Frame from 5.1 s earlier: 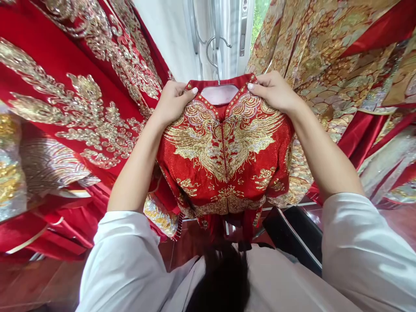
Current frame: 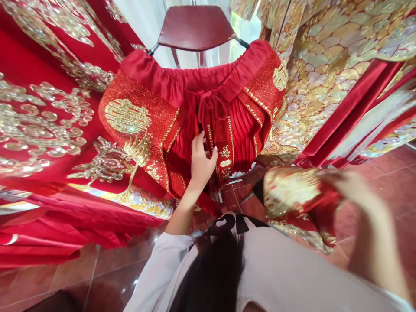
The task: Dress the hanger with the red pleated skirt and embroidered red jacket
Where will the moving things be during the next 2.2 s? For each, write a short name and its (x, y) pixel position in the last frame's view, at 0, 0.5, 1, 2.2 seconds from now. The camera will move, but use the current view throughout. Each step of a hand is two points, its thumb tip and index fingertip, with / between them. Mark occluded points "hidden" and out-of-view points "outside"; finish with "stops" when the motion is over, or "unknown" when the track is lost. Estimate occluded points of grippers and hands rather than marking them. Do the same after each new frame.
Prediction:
red jacket with gold embroidery: hidden hidden (292, 213) (298, 202)
red pleated skirt: (205, 126) (207, 128) (206, 133) (213, 132)
left hand: (214, 147)/(208, 133) (211, 134)/(209, 142) (213, 177)/(216, 183) (213, 135)/(214, 120)

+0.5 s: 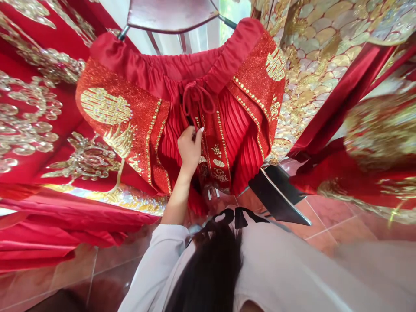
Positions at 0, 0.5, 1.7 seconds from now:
red jacket with gold embroidery: hidden (285, 204) (288, 194)
left hand: (201, 128)/(200, 136) (207, 172)/(210, 178) (202, 128)/(203, 113)

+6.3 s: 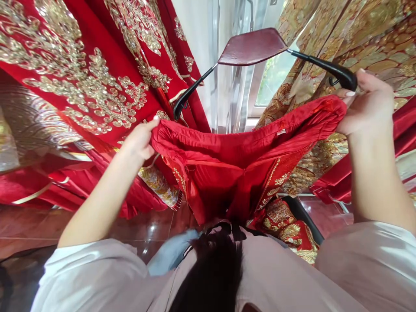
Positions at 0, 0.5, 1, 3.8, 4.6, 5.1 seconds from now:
red pleated skirt: (237, 169) (230, 162) (221, 152) (228, 132) (232, 135) (235, 139)
maroon hanger with metal hook: (252, 47) (248, 48) (236, 46) (234, 51) (238, 50) (239, 51)
left hand: (159, 119)/(166, 124) (173, 98)/(169, 106) (184, 37)/(180, 32) (222, 64)/(207, 86) (188, 94)/(185, 87) (215, 55)/(188, 74)

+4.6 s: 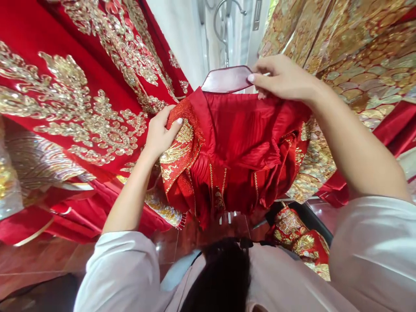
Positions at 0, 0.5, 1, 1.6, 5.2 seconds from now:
left hand: (185, 119)/(182, 112) (207, 87)/(183, 102) unknown
right hand: (254, 81)/(255, 86) (293, 88)/(307, 103) (287, 86)/(305, 98) (298, 31)/(309, 58) (279, 92)/(271, 97)

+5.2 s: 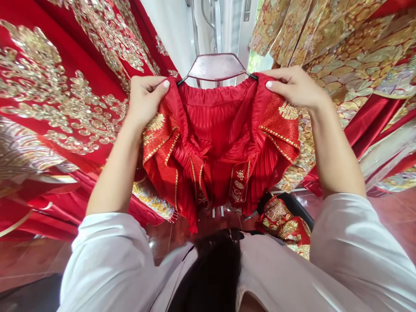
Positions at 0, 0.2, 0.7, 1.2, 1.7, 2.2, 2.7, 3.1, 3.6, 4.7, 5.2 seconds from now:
red pleated skirt: (220, 147) (223, 147) (222, 143) (214, 141) (218, 138) (218, 145) (218, 148) (219, 146) (218, 144) (218, 147) (220, 147)
left hand: (175, 86)/(177, 91) (179, 90)/(176, 83) (194, 163)/(194, 164) (199, 173)/(195, 180) (209, 160)/(211, 163) (180, 98)/(170, 82) (178, 81)/(172, 98) (168, 70)/(172, 93) (224, 174)/(220, 179) (218, 200)/(221, 201) (220, 200)/(222, 202)
right hand: (266, 83)/(259, 89) (263, 70)/(269, 88) (252, 156)/(258, 159) (227, 156)/(230, 161) (215, 164)/(220, 170) (281, 99)/(280, 93) (279, 74)/(281, 92) (245, 67)/(259, 76) (247, 151)/(249, 165) (221, 194)/(221, 198) (221, 195)/(222, 201)

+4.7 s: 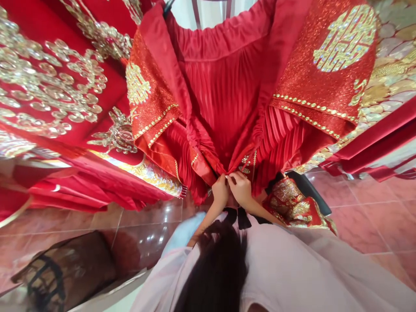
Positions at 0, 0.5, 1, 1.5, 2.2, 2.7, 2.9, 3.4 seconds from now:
red pleated skirt: (224, 121) (227, 121) (228, 119) (231, 112) (228, 111) (226, 111) (227, 109) (226, 114)
left hand: (225, 180)/(227, 181) (226, 180)/(228, 182) (225, 162)/(222, 164) unknown
right hand: (228, 176)/(228, 179) (228, 177)/(230, 183) (225, 153)/(223, 161) (225, 129)/(217, 140) (223, 139)/(228, 139) (225, 166)/(226, 171) (230, 142)/(231, 142) (220, 157)/(221, 157)

